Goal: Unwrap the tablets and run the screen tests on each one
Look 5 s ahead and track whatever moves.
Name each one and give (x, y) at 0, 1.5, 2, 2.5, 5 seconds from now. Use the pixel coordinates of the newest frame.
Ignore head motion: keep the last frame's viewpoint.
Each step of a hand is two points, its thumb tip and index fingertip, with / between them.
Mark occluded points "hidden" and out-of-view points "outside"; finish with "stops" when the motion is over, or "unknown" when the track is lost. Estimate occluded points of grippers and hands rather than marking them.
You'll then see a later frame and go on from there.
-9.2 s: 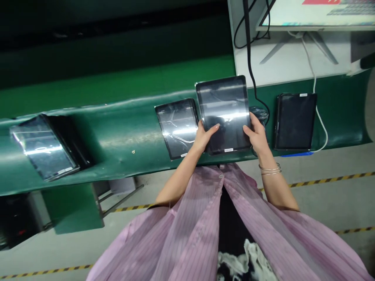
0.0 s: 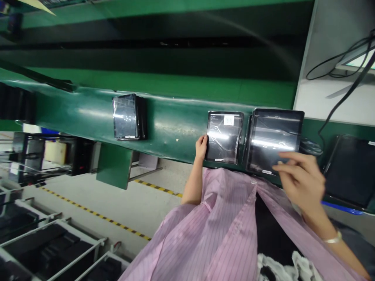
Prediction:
plastic-wrapped black tablet: (224, 137) (225, 147) (221, 142) (222, 139) (274, 139)
left hand: (206, 136)/(209, 138) (236, 125)/(228, 116) (244, 124)/(237, 117) (211, 136)/(202, 135) (275, 141)/(259, 141)

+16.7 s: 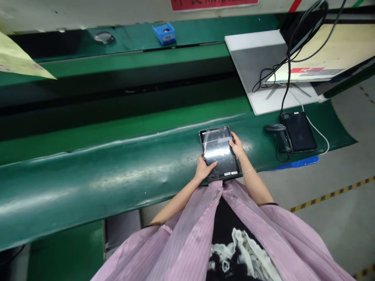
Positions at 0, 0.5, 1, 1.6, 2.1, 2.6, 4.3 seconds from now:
left hand: (216, 163)/(204, 155) (216, 163)/(206, 156) (217, 164)/(206, 155) (218, 172)/(206, 154) (201, 148)/(200, 149) (206, 156)/(204, 156) (205, 144)/(203, 148)
right hand: (229, 140)/(230, 132) (229, 139)/(230, 132) (229, 140)/(230, 132) (233, 141)/(232, 135) (228, 172)/(236, 153) (226, 170)/(235, 152) (231, 162)/(236, 152)

